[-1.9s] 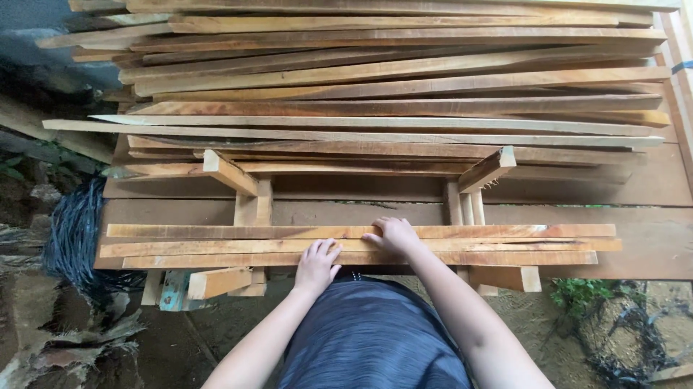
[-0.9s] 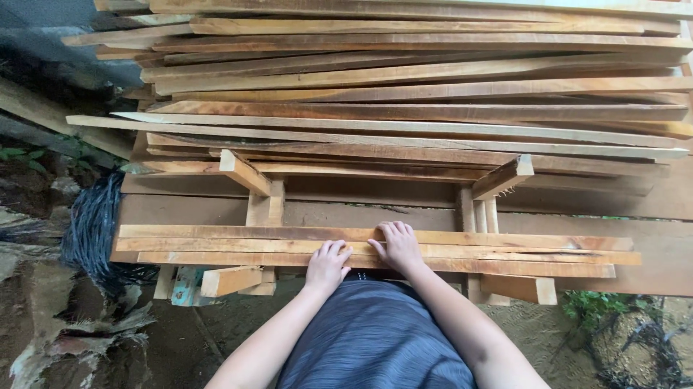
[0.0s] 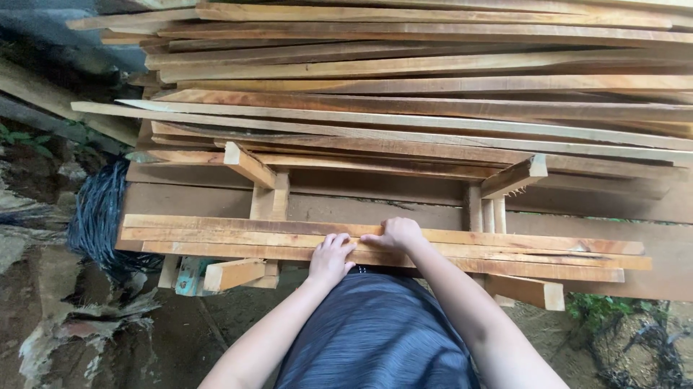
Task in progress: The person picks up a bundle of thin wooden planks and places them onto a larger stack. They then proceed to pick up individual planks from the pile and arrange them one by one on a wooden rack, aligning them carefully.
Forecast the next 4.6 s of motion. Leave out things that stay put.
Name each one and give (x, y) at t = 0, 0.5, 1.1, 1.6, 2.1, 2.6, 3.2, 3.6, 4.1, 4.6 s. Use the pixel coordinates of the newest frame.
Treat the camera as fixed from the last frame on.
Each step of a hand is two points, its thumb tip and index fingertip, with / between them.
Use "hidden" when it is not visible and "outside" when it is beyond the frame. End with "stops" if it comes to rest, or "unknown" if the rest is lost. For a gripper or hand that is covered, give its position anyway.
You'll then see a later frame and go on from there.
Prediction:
brown pointed plank with dark patch: (379, 165) (379, 165) (376, 175) (357, 153) (355, 123) (360, 118) (368, 142) (378, 196) (380, 200) (381, 202)
left hand: (352, 267)/(354, 247) (352, 265)/(353, 229) (319, 169)/(305, 185) (309, 144)/(299, 157) (290, 109)/(284, 118) (282, 104)/(274, 114) (272, 131)/(269, 136) (292, 197)/(288, 202) (307, 197)/(296, 206) (359, 269)/(349, 230)
right hand: (360, 239)/(384, 235) (360, 236)/(384, 236) (432, 171)/(433, 188) (449, 156)/(441, 162) (476, 131)/(458, 139) (475, 127)/(457, 136) (479, 144)/(470, 156) (463, 194)/(458, 201) (431, 200)/(426, 210) (393, 201)/(401, 189)

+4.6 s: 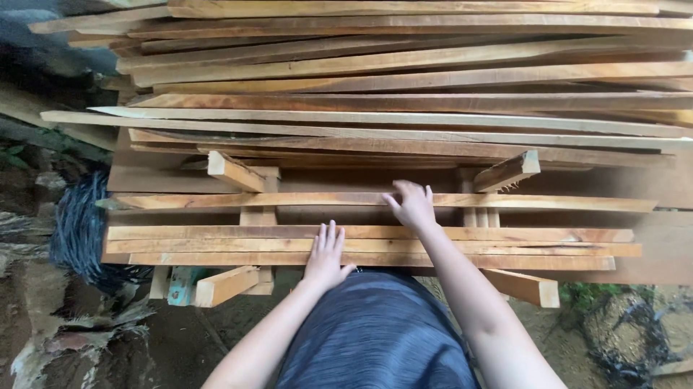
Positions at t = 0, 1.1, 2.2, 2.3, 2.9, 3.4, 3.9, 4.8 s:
brown pointed plank with dark patch: (374, 199) (379, 214) (378, 247) (376, 255) (367, 254) (362, 253) (367, 258) (373, 254)
left hand: (354, 268)/(342, 229) (345, 266)/(342, 236) (344, 265)/(341, 244) (342, 267)/(341, 249) (337, 265)/(342, 246) (344, 265)/(341, 247) (368, 262)/(354, 233) (377, 235)/(359, 226)
right hand: (385, 197)/(393, 184) (383, 224)/(393, 209) (386, 264)/(389, 246) (386, 267)/(387, 249) (386, 266)/(389, 245) (383, 267)/(383, 249) (382, 271)/(383, 250) (376, 272)/(377, 251)

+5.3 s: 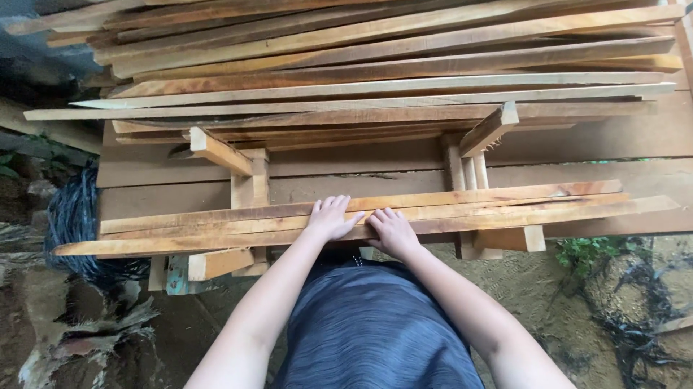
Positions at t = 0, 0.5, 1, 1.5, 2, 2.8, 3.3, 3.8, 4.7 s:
brown pointed plank with dark patch: (364, 230) (364, 217) (358, 173) stops
whitish pointed plank: (368, 88) (368, 88) (368, 88) (360, 94) (360, 120) (355, 121) (358, 213) (363, 227) (350, 178)
long pale square-ended plank: (351, 103) (351, 103) (351, 103) (351, 103) (341, 125) (342, 129) stops
left hand: (361, 213)/(347, 198) (365, 226)/(349, 198) (341, 185)/(340, 171) (327, 127)/(314, 96) (319, 141)/(318, 124) (309, 143)/(298, 116) (324, 228)/(322, 213) (326, 243)/(321, 228) (324, 191)/(323, 176)
right hand: (371, 245)/(372, 224) (372, 228)/(371, 209) (366, 184)/(366, 166) (380, 117)/(398, 86) (392, 137)/(396, 114) (402, 134)/(412, 108) (386, 219)/(389, 204) (385, 241)/(388, 226) (385, 189)/(380, 171)

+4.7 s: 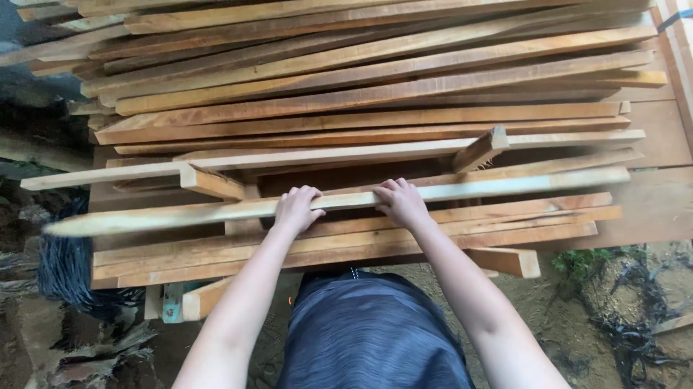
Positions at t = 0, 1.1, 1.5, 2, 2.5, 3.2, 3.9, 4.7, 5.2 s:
whitish pointed plank: (346, 200) (354, 218) stops
long pale square-ended plank: (338, 155) (342, 116) (348, 239) (348, 259) (350, 264) (347, 263) (343, 264) (340, 264) (346, 265)
left hand: (320, 214)/(319, 199) (286, 136)/(287, 111) (322, 255)/(314, 233) (322, 269)/(318, 254) (323, 275)/(319, 257) (331, 276)/(323, 258) (320, 275)/(322, 258) (335, 270)/(321, 258) (327, 220)/(311, 192)
right hand: (382, 210)/(377, 192) (401, 127)/(400, 95) (387, 243)/(393, 224) (387, 264)/(389, 247) (386, 270)/(390, 253) (371, 269)/(378, 251) (377, 270)/(373, 252) (369, 241)/(375, 226) (370, 203)/(380, 191)

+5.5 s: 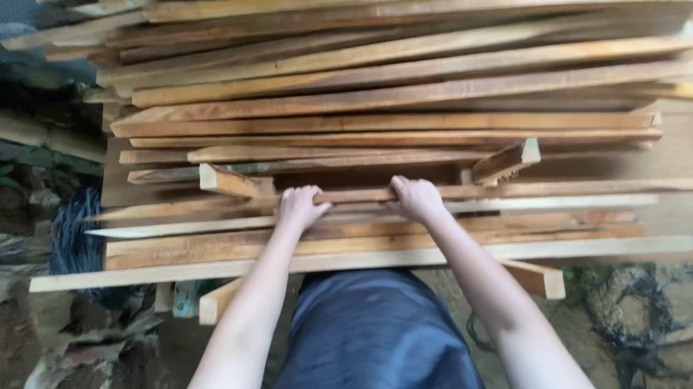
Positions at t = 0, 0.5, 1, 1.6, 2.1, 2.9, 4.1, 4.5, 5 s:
brown pointed plank with dark patch: (374, 196) (374, 230) (376, 242) (375, 248) (372, 256) (379, 239) (382, 245) (377, 245) (373, 246)
left hand: (329, 207)/(321, 198) (337, 239)/(329, 224) (343, 254)/(334, 234) (339, 265)/(334, 247) (341, 267)/(338, 250) (342, 246)/(339, 229) (355, 269)/(344, 238) (354, 267)/(344, 241) (356, 261)/(349, 242)
right hand: (389, 206)/(399, 191) (403, 236)/(404, 220) (390, 245)/(397, 229) (395, 261)/(401, 244) (394, 266)/(392, 245) (388, 247)/(389, 228) (381, 254)/(390, 235) stops

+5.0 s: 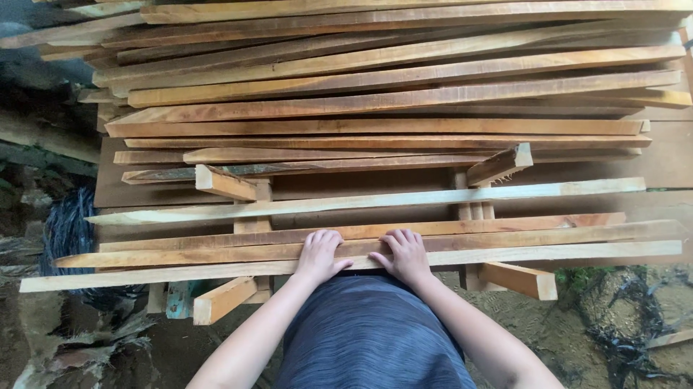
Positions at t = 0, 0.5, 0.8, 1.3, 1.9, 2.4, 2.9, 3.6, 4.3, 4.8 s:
brown pointed plank with dark patch: (365, 247) (359, 247) (358, 217) (360, 196) (362, 192) (362, 192) (362, 192) (362, 192) (354, 189) (363, 236)
yellow and brown plank: (401, 77) (401, 77) (401, 77) (401, 77) (400, 80) (383, 69) (366, 203) (373, 220) (375, 208) (375, 208)
left hand: (348, 263)/(342, 244) (353, 264)/(343, 237) (344, 229)/(340, 214) (342, 203)/(333, 190) (323, 109)/(320, 91) (310, 91)/(302, 68) (308, 224)/(306, 200) (322, 223)/(313, 218) (330, 207)/(314, 191) (334, 250)/(320, 238)
right hand: (372, 254)/(381, 240) (376, 257)/(387, 235) (378, 226)/(379, 208) (375, 195)/(378, 178) (419, 98)/(422, 77) (427, 92)/(430, 63) (415, 218)/(413, 200) (384, 225)/(389, 213) (387, 203)/(397, 183) (383, 246)/(394, 231)

